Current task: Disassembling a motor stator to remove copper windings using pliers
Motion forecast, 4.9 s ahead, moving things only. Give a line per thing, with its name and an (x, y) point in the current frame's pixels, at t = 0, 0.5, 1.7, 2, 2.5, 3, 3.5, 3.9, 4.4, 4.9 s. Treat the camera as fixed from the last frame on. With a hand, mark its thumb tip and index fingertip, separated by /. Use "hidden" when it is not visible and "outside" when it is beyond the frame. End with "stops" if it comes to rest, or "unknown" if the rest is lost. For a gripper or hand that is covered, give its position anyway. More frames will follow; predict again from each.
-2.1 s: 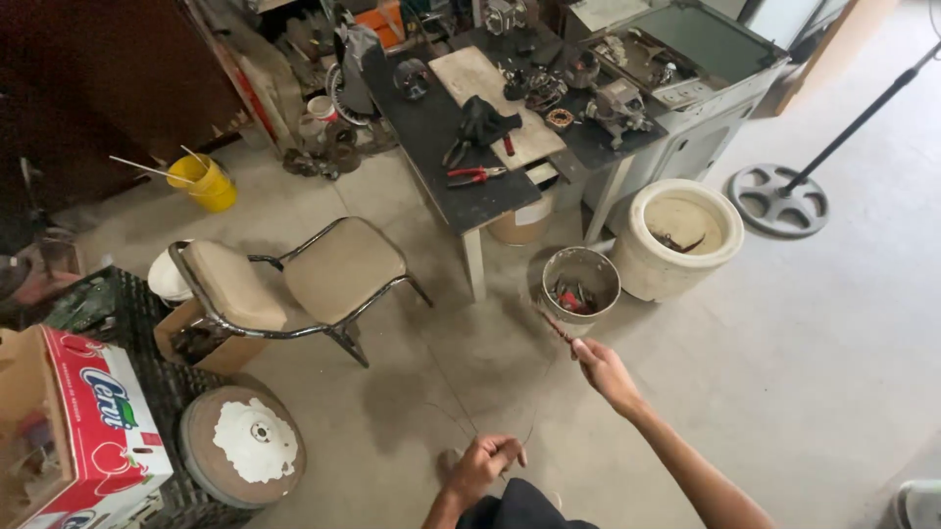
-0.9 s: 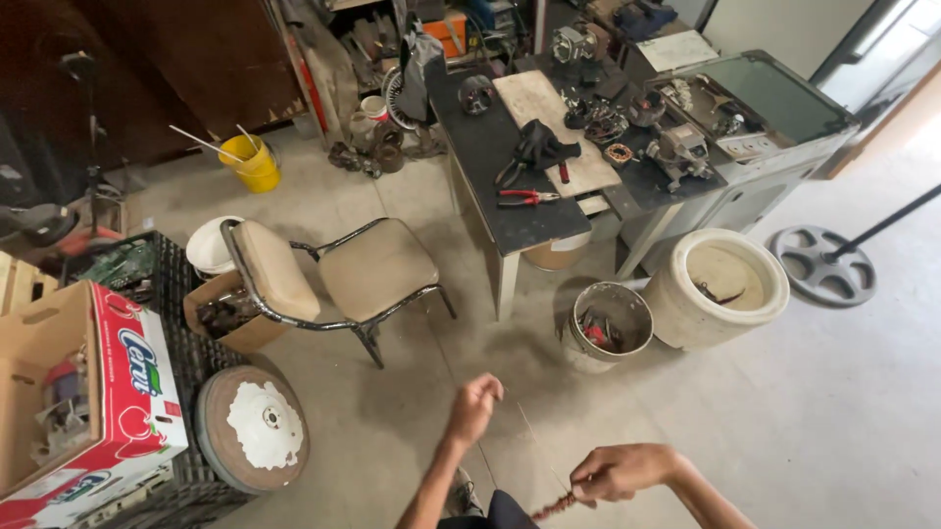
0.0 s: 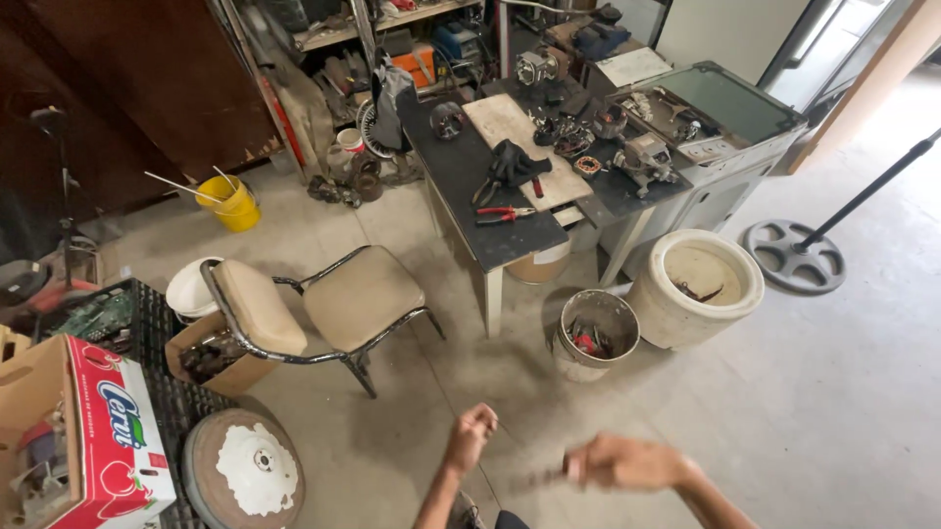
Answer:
twisted copper wire bundle: (547, 476) (548, 522) (529, 385) (498, 490) (460, 467) (444, 441) (446, 376) (456, 329) (478, 308) (477, 290)
left hand: (491, 428)/(495, 430) (503, 442)/(511, 449) (481, 439)/(462, 443) (450, 394)/(452, 402) (415, 377)/(427, 378) (408, 349)/(411, 355) (417, 313)/(421, 319) (414, 270)/(424, 269) (429, 255)/(438, 256) (431, 243)/(435, 255)
right hand: (584, 472)/(586, 485) (580, 498)/(568, 514) (542, 393)/(544, 409) (507, 476)/(524, 474) (475, 446)/(488, 455) (459, 420)/(472, 430) (461, 363)/(472, 375) (475, 306)/(477, 321) (491, 286)/(493, 296) (493, 264)/(489, 279)

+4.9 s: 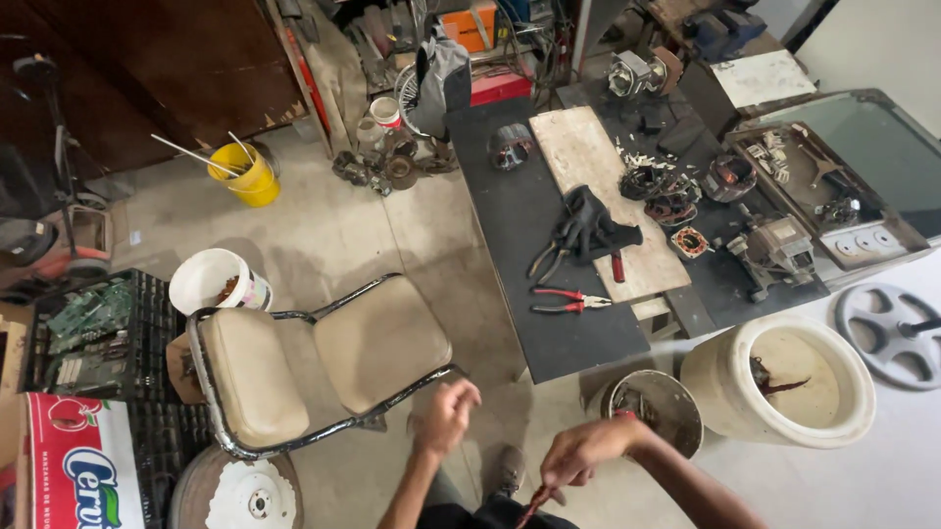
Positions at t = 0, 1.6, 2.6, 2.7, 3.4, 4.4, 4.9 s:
twisted copper wire bundle: (537, 500) (532, 266) (589, 223) (565, 247) (550, 287) (537, 299) (529, 289)
left hand: (477, 395)/(479, 411) (446, 333)/(458, 338) (513, 268)/(510, 282) (513, 260)/(508, 273) (537, 255)/(531, 268) (508, 275)/(518, 283) (531, 233)/(529, 243)
right hand: (563, 462)/(553, 478) (536, 288)/(527, 302) (591, 244)/(587, 259) (581, 264)/(585, 278) (555, 292)/(542, 291) (545, 294)/(550, 310) (549, 277)/(557, 297)

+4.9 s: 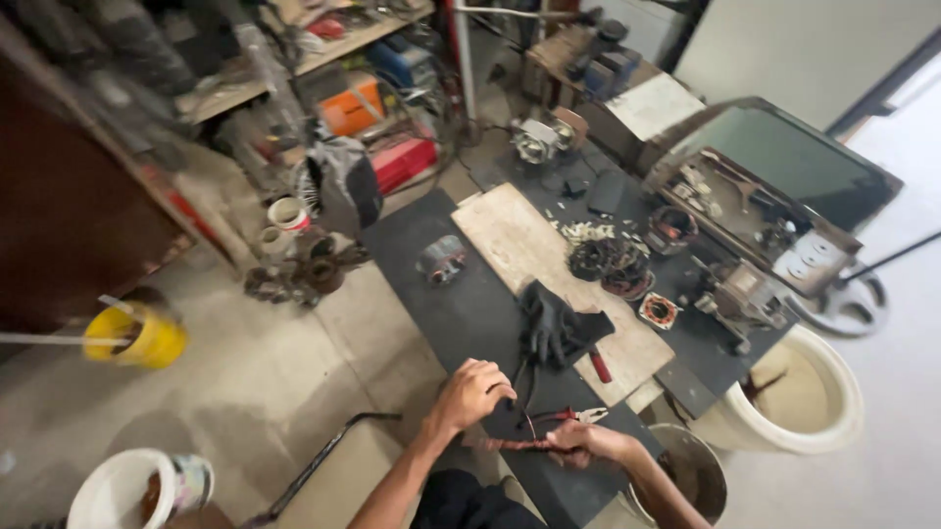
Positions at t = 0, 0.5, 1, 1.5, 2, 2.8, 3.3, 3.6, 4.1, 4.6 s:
twisted copper wire bundle: (526, 444) (480, 358) (548, 300) (541, 318) (505, 360) (522, 308) (512, 323) stops
left hand: (511, 388)/(512, 398) (497, 310)/(496, 319) (492, 327)/(499, 331) (504, 318)/(507, 325) (504, 334)/(513, 340) (398, 275)/(405, 283) (409, 262)/(426, 255) (412, 274)/(424, 269) (408, 251)/(409, 254) (425, 263)/(429, 260)
right hand: (547, 432)/(564, 455) (515, 361)/(525, 384) (556, 329)/(543, 340) (550, 339)/(546, 358) (525, 371)/(516, 393) (512, 324)/(523, 322) (469, 281)/(478, 277) (462, 301)/(461, 296) (448, 297)/(467, 288) (431, 280)/(440, 280)

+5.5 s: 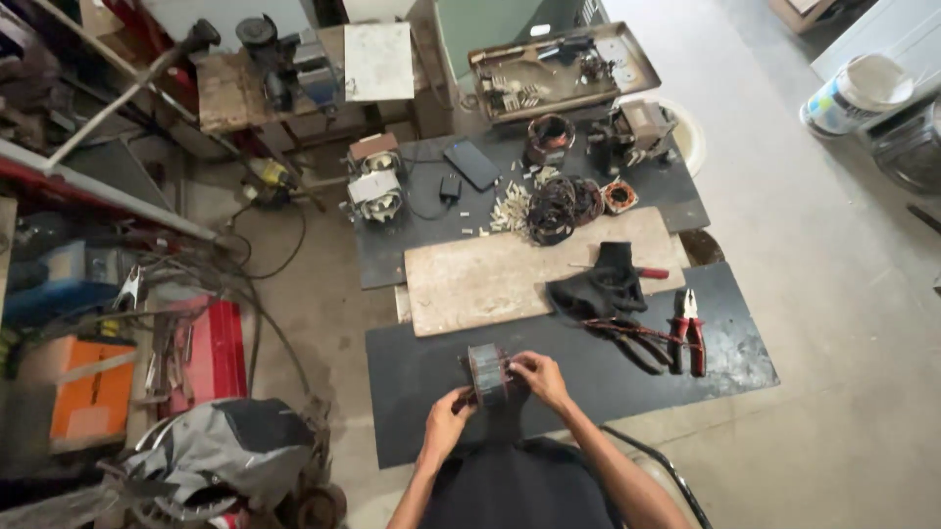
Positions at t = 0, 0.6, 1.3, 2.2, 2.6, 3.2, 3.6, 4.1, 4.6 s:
left hand: (473, 405)/(475, 388) (462, 395)/(465, 393) (459, 392)/(463, 392) (465, 394)/(466, 380) (465, 406)/(467, 396) (459, 401)/(456, 404) (469, 385)/(470, 387) (484, 383)/(484, 380) (463, 404)/(464, 386)
right hand: (509, 365)/(509, 363) (523, 385)/(522, 374) (530, 382)/(525, 376) (527, 377)/(527, 373) (511, 380)/(509, 375) (528, 380)/(526, 373) (518, 389)/(519, 378) (515, 390)/(515, 383) (526, 379)/(527, 374)

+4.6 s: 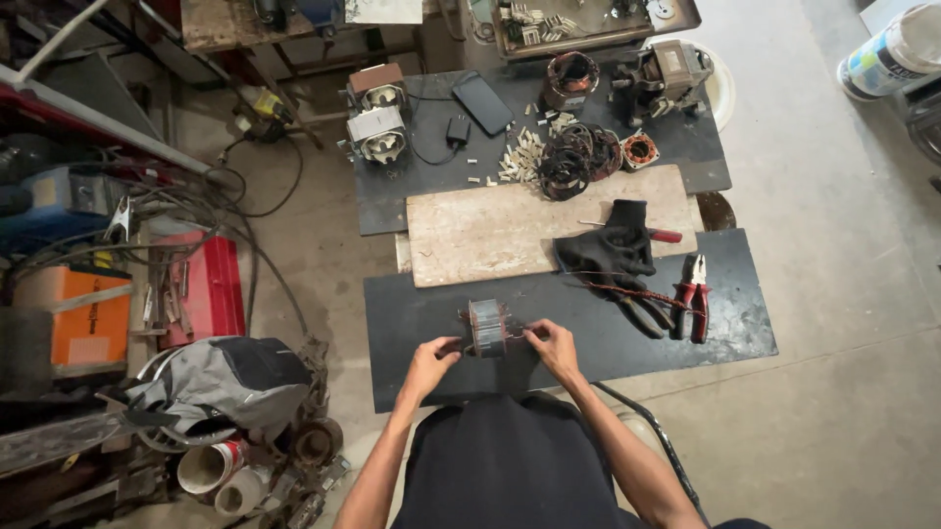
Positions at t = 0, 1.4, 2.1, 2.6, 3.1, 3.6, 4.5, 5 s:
left hand: (460, 354)/(462, 336) (462, 355)/(466, 345) (461, 333)/(467, 330) (470, 331)/(476, 326) (464, 358)/(463, 342) (466, 359)/(467, 343) (462, 345)/(460, 342) (462, 333)/(458, 332)
right hand: (524, 332)/(526, 327) (507, 330)/(510, 326) (519, 345)/(520, 337) (519, 348)/(518, 339) (515, 329)/(516, 319) (509, 332)/(512, 323) (506, 332)/(506, 322) (514, 352)/(514, 339)

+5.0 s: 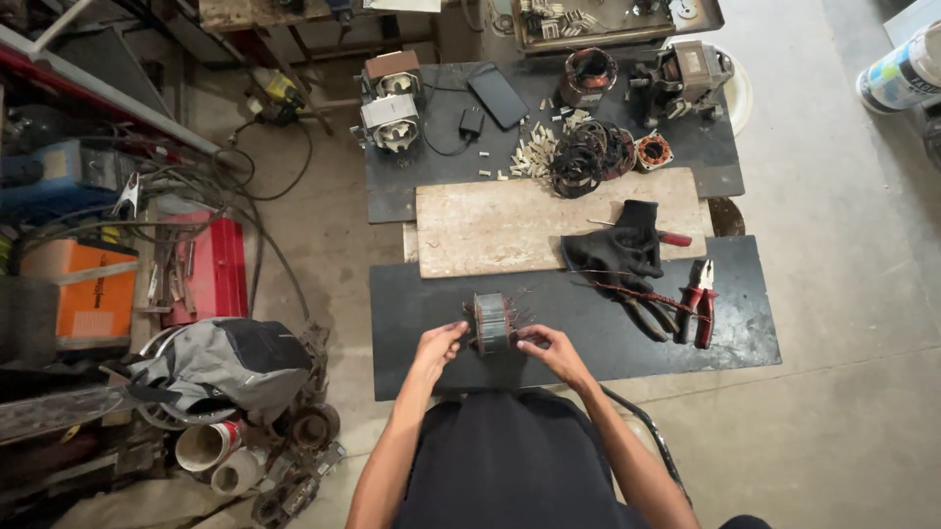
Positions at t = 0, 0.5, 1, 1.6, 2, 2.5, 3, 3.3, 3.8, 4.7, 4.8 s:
left hand: (466, 323)/(463, 323) (478, 324)/(474, 325) (470, 333)/(479, 325) (472, 334)/(474, 328) (474, 333)/(474, 328) (476, 327)/(478, 322) (461, 327)/(462, 321) (466, 336)/(470, 335) (467, 341)/(472, 339) (460, 338)/(463, 341) (464, 330)/(466, 330)
right hand: (518, 345)/(518, 332) (511, 341)/(514, 334) (509, 343)/(509, 329) (508, 343)/(510, 327) (508, 337)/(509, 329) (512, 335)/(515, 332) (534, 329)/(537, 323) (521, 318)/(521, 311) (526, 317)/(527, 311) (522, 328)/(525, 319) (520, 332)/(522, 324)

